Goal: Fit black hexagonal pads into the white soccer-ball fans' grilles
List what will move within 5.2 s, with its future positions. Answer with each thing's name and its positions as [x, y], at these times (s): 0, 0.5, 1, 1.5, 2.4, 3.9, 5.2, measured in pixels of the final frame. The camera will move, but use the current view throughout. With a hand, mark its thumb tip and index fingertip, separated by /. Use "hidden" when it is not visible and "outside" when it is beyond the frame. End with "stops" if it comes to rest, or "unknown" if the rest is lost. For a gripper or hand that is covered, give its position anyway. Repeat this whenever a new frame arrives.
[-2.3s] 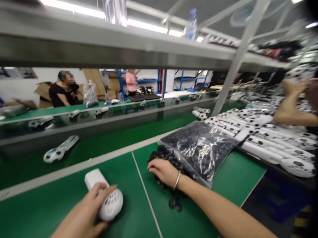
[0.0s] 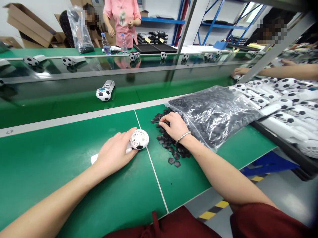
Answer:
small black pad: [140, 147] [134, 152] [132, 150] [132, 151] [131, 160] hidden hidden
small black pad: hidden hidden [145, 143] [142, 147] [143, 159] [129, 154] [128, 153]
small black pad: hidden hidden hidden hidden hidden [147, 138] [139, 151]
left hand: [135, 148]/[136, 129] [127, 148]/[139, 133] [126, 147]/[138, 132] [135, 153]/[139, 133] [146, 166]/[146, 141] [139, 157]/[141, 138] [141, 154]/[141, 140]
right hand: [159, 123]/[159, 123] [154, 129]/[153, 127] [146, 143]/[146, 143] [141, 149]/[143, 140] [157, 129]/[159, 124] [146, 141]/[145, 138] [138, 150]/[142, 149]

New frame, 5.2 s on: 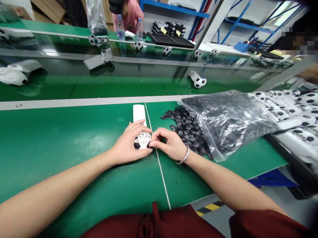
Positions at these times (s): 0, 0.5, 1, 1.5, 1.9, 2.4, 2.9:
small black pad: [149, 145] [149, 145] [147, 145] [144, 145] [138, 144] [131, 139] [133, 143]
left hand: [150, 149]/[152, 134] [149, 147]/[153, 136] [148, 150]/[152, 129] [146, 151]/[151, 131] [146, 148]/[148, 130] [139, 146]/[146, 131] [139, 148]/[149, 135]
right hand: [149, 144]/[152, 144] [147, 145]/[154, 143] [170, 123]/[172, 123] [172, 127]/[170, 126] [172, 125]/[170, 124] [162, 134]/[155, 132] [151, 145]/[148, 144]

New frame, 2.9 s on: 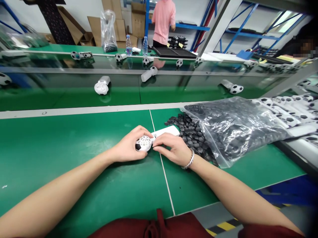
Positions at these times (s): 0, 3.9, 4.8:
white soccer-ball handheld fan: [152, 139] [159, 85] [159, 85]
right hand: [155, 148]/[153, 148] [170, 128]/[166, 127] [163, 137]/[162, 139]

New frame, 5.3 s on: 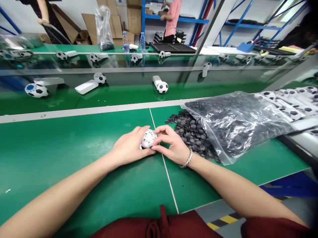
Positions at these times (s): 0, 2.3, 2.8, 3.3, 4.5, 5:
white soccer-ball handheld fan: [146, 141] hidden hidden [138, 139] [144, 136] [147, 137]
right hand: [153, 147]/[154, 146] [167, 139]/[167, 133] [166, 138]/[167, 135] [162, 135]/[161, 133] [154, 151]/[158, 146] [153, 150]/[155, 133]

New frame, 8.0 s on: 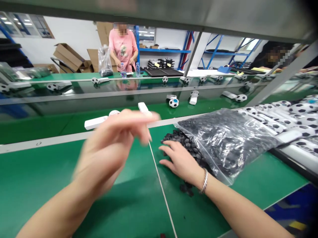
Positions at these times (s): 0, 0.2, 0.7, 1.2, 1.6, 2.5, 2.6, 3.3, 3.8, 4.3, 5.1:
white soccer-ball handheld fan: [144, 110] [149, 111] [147, 115] [148, 153] [147, 154] [147, 156] [147, 156] [148, 154] [147, 153] [146, 151] [150, 153]
left hand: [149, 129]/[144, 107] [158, 121]/[150, 106] [152, 125]/[148, 113] [148, 172]/[153, 151] [149, 177]/[148, 144] [147, 177]/[153, 156] [147, 177]/[153, 156] [153, 175]/[155, 157] [152, 173]/[154, 155] [149, 169]/[150, 154] [144, 170]/[147, 151]
right hand: [162, 161]/[160, 149] [173, 149]/[173, 143] [175, 147]/[174, 151] [178, 152]/[177, 153] [170, 151]/[170, 150] [166, 153]/[159, 150] [164, 157]/[157, 154] [153, 172]/[153, 165] [151, 170]/[155, 164] [167, 164]/[166, 161] [159, 163]/[155, 162]

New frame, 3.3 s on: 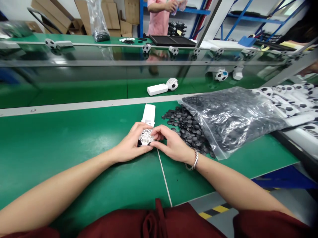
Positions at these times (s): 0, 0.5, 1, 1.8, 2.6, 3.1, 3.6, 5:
white soccer-ball handheld fan: [147, 128] [147, 127] [146, 124] [149, 127] [149, 129] [140, 101] [132, 79] [155, 80]
left hand: [151, 146]/[155, 130] [150, 144]/[153, 128] [148, 141]/[149, 127] [142, 141]/[146, 125] [149, 141]/[148, 127] unknown
right hand: [152, 143]/[152, 137] [150, 141]/[154, 136] [165, 138]/[165, 135] [159, 135]/[154, 135] [150, 138]/[150, 139] [146, 137]/[147, 134] [165, 125]/[167, 115] unknown

